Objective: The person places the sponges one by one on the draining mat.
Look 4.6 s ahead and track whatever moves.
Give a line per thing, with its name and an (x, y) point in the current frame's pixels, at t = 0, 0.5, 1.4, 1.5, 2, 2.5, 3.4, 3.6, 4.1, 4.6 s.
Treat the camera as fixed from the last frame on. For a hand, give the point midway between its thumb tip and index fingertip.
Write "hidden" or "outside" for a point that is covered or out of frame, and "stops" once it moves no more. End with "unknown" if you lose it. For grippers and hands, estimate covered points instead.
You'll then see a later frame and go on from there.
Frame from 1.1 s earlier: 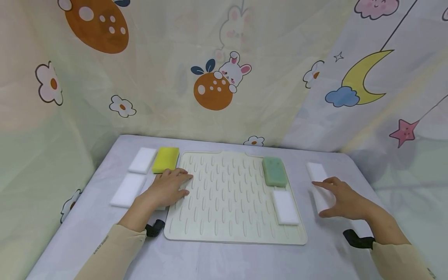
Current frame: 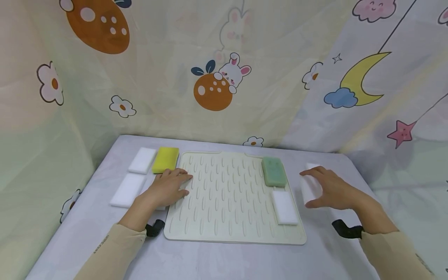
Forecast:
white rectangular sponge: (312, 190) (300, 185) (286, 178) (284, 178) (277, 175) (270, 173) (259, 169) (257, 169) (254, 171) (252, 171)
right hand: (305, 191) (293, 187) (280, 179) (278, 178) (271, 174) (264, 171) (253, 167) (250, 168) (247, 169) (245, 171)

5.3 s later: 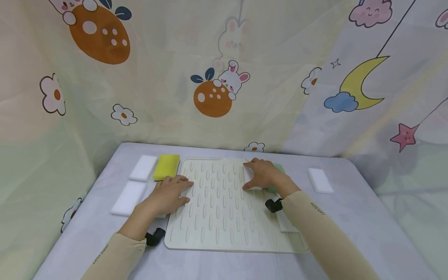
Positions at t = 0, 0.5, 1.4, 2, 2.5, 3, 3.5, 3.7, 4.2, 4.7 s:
right hand: (245, 176) (245, 177) (246, 176) (250, 173) (262, 168) (276, 166) (287, 166) (291, 166) (299, 170) (306, 172)

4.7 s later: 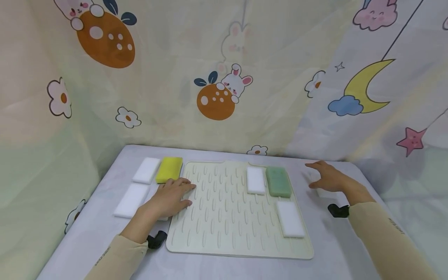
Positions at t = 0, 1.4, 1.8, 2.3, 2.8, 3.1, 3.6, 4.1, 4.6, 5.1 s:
right hand: (310, 176) (320, 186) (319, 185) (319, 185) (319, 185) (319, 185) (320, 184) (321, 185) (319, 185) (317, 185)

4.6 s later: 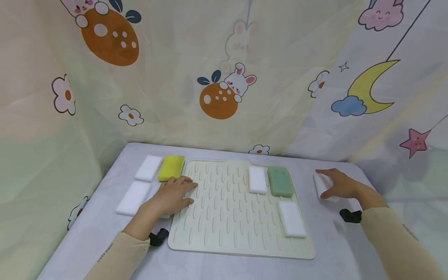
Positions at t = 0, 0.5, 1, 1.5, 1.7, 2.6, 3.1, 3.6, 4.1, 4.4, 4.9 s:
white rectangular sponge: (325, 184) (324, 184) (321, 184) (316, 186) (315, 186) (307, 190) (302, 191) (295, 193) (290, 196) (284, 199) (275, 204)
right hand: (321, 185) (319, 185) (314, 185) (310, 187) (309, 188) (300, 192) (296, 193) (290, 195) (283, 198) (278, 200) (269, 204)

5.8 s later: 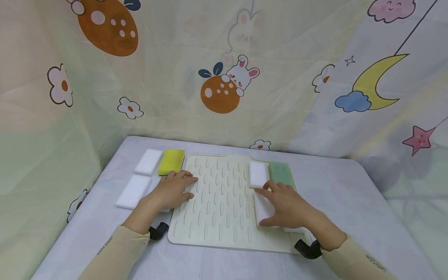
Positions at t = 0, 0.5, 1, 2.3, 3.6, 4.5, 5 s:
right hand: (259, 209) (256, 210) (255, 210) (255, 211) (275, 187) (304, 183) (303, 189)

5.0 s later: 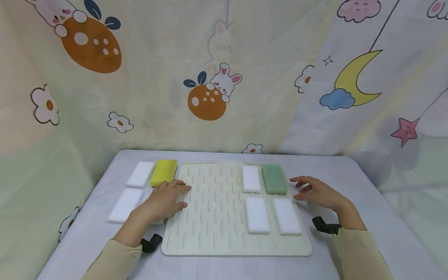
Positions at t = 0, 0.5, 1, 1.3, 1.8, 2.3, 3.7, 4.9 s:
left hand: (189, 197) (189, 197) (185, 194) (175, 184) (173, 175) (175, 175) (175, 174) (179, 172)

